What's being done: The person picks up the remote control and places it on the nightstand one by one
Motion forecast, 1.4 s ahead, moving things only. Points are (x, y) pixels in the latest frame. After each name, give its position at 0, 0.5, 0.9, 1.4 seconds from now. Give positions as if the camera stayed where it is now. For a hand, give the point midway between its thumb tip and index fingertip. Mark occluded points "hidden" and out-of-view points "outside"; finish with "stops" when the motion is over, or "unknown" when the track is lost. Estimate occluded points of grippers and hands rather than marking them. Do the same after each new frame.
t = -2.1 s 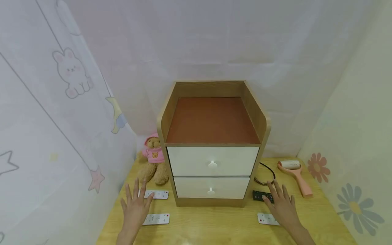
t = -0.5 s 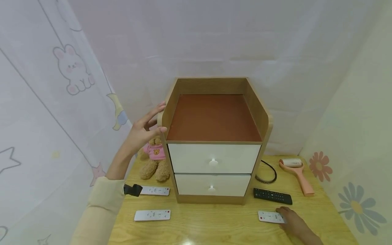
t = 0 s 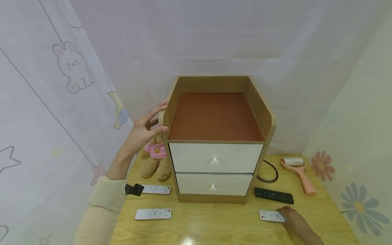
white remote control: (276, 216) (275, 207) (283, 184) (292, 154)
right hand: (274, 219) (276, 211) (282, 188) (293, 160)

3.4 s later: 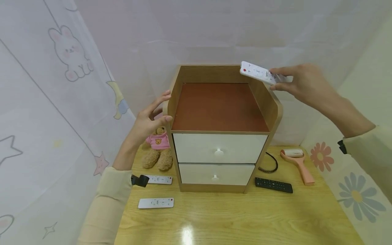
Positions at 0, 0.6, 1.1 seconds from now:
white remote control: (262, 74) (238, 71) (224, 79)
right hand: (266, 81) (240, 74) (227, 81)

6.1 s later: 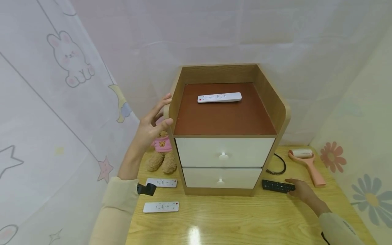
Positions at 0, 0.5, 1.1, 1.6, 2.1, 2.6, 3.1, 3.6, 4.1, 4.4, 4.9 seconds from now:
black remote control: (281, 187) (280, 187) (280, 187) (282, 187) (286, 179) (291, 172) (296, 162) (303, 151) (308, 139) (312, 131) (314, 115)
right hand: (282, 187) (282, 189) (282, 190) (284, 190) (289, 183) (294, 177) (298, 167) (304, 157) (309, 143) (312, 136) (316, 123)

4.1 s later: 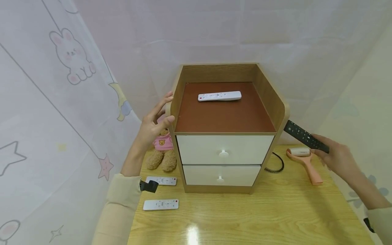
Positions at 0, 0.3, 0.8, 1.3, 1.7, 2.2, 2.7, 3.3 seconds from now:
black remote control: (306, 137) (310, 129) (312, 114) (307, 96) (299, 86) (291, 81) (277, 77) (259, 75)
right hand: (307, 141) (310, 135) (314, 121) (310, 103) (302, 94) (294, 87) (281, 81) (264, 78)

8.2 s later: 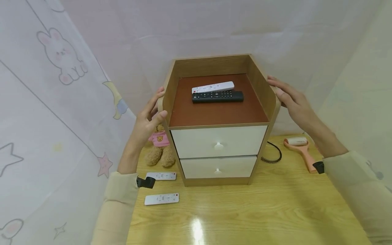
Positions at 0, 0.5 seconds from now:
left hand: (159, 102) (149, 121)

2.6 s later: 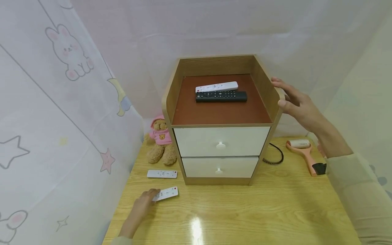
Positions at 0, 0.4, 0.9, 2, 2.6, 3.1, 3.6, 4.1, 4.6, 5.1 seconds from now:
white remote control: (163, 195) (158, 185) (152, 177) (131, 149) (125, 135) (127, 124) (128, 113) (129, 103) (127, 94) (147, 89)
left hand: (152, 197) (147, 189) (141, 181) (122, 157) (114, 144) (115, 133) (115, 123) (115, 114) (112, 106) (133, 97)

